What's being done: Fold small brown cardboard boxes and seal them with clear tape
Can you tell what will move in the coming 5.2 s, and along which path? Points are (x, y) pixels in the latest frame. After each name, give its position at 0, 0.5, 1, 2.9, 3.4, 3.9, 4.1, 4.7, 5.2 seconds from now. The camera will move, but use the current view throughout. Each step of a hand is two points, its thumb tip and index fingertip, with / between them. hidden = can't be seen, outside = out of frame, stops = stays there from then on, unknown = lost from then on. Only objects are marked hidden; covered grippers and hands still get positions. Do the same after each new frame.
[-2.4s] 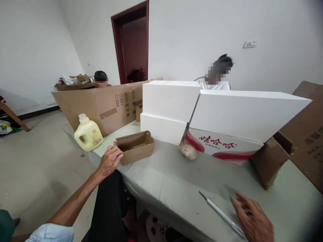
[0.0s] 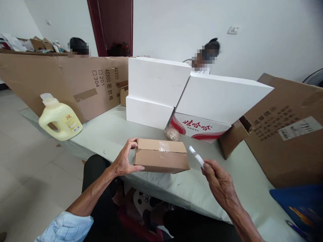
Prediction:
white-handled craft knife: (198, 158) (172, 157) (170, 156) (188, 154) (178, 153) (177, 152) (177, 152) (174, 151) (196, 154)
right hand: (203, 164)/(198, 165) (176, 159)/(174, 157) (176, 159)/(174, 157) (191, 152)/(199, 158) (180, 151)/(187, 155) (179, 149)/(189, 156) (179, 148)/(189, 156) (175, 148)/(185, 155) (201, 153)/(204, 158)

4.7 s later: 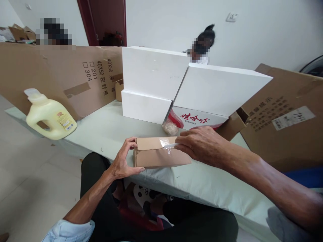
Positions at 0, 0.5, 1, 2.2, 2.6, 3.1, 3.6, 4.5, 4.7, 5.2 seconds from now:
white-handled craft knife: (174, 146) (195, 147) (195, 166) (205, 175) stops
strip of clear tape: (166, 145) hidden hidden hidden (165, 152) (166, 152) hidden hidden hidden hidden
left hand: (142, 168)/(138, 149) (142, 167)/(139, 147) (141, 167)/(141, 145) (163, 150)/(164, 150) (161, 154)/(165, 151) (159, 150)/(161, 154) (160, 154)/(163, 147) (163, 146)/(164, 151) (165, 148)/(165, 154) (156, 133)/(152, 138)
right hand: (175, 143)/(184, 149) (200, 146)/(203, 151) (199, 164)/(195, 163) (175, 146)/(169, 147) (175, 146)/(169, 147) (175, 146)/(169, 147) (175, 146)/(170, 147) (176, 147)/(170, 148) (176, 146)/(170, 148) (179, 143)/(179, 157)

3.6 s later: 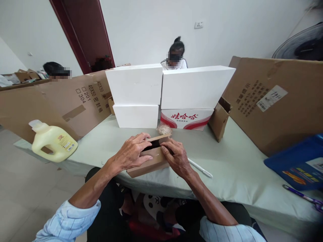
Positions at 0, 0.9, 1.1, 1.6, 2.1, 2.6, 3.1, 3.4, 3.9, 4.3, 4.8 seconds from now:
small brown cardboard box: (150, 157) (152, 158) (153, 158) (149, 157) (150, 160) (152, 166) (156, 174) (154, 175) (152, 175) (153, 176) (151, 177)
strip of clear tape: hidden hidden hidden hidden hidden (153, 153) (162, 165) (160, 164) (159, 163) (156, 161) (153, 158)
left hand: (151, 155)/(153, 148) (152, 147)/(154, 152) (153, 148)/(154, 154) (140, 136)/(139, 142) (140, 146)/(139, 151) (155, 152)/(149, 157) (151, 153)/(147, 158) (159, 165)/(157, 169) (157, 164)/(158, 159) (158, 167)/(156, 171) (154, 163)/(152, 172)
right hand: (163, 146)/(159, 147) (163, 146)/(159, 148) (163, 145)/(160, 148) (164, 141)/(168, 154) (164, 146)/(167, 157) (166, 154)/(168, 165) (172, 166)/(172, 174) (169, 165)/(169, 175) (168, 164)/(167, 173) (165, 164)/(165, 173) (165, 160)/(167, 176)

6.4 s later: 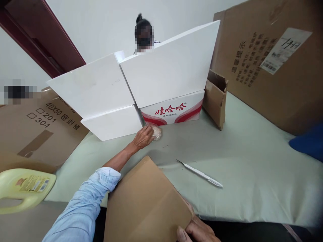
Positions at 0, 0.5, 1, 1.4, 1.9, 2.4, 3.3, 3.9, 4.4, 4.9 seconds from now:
small brown cardboard box: hidden (142, 219) (137, 212) (124, 199) (106, 199) (115, 188) (114, 199) (117, 193) (126, 180) outside
left hand: (155, 136)/(153, 133) (149, 142)/(151, 130) (113, 157)/(121, 157) (90, 214)/(108, 211) (74, 187)/(87, 181) (84, 187)/(101, 178) (82, 224)/(95, 180) (84, 185)/(72, 180) (100, 160)/(84, 149) (122, 179)/(122, 175)

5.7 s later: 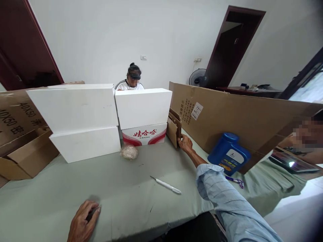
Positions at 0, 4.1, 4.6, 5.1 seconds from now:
small brown cardboard box: hidden (19, 155) (8, 157) (37, 188)
left hand: (101, 208)/(99, 209) outside (2, 169)/(3, 166) outside

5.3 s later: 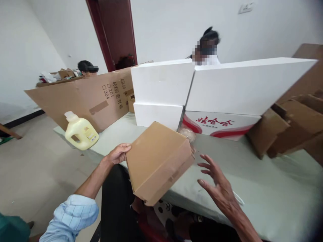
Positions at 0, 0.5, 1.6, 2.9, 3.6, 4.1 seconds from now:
small brown cardboard box: (159, 161) (177, 171) (169, 162) (172, 165) (173, 167) (174, 168)
white-handled craft knife: (237, 198) (237, 198) (218, 179) (192, 174) (191, 168) (217, 174)
left hand: (133, 148)/(132, 151) (150, 163)/(145, 152) (150, 180)/(145, 153) (151, 183)/(149, 157) stops
right hand: (199, 175)/(203, 156) (196, 165)/(199, 159) (219, 180)/(223, 180) (197, 177)/(194, 175) (193, 168)/(207, 178) (216, 175)/(225, 184)

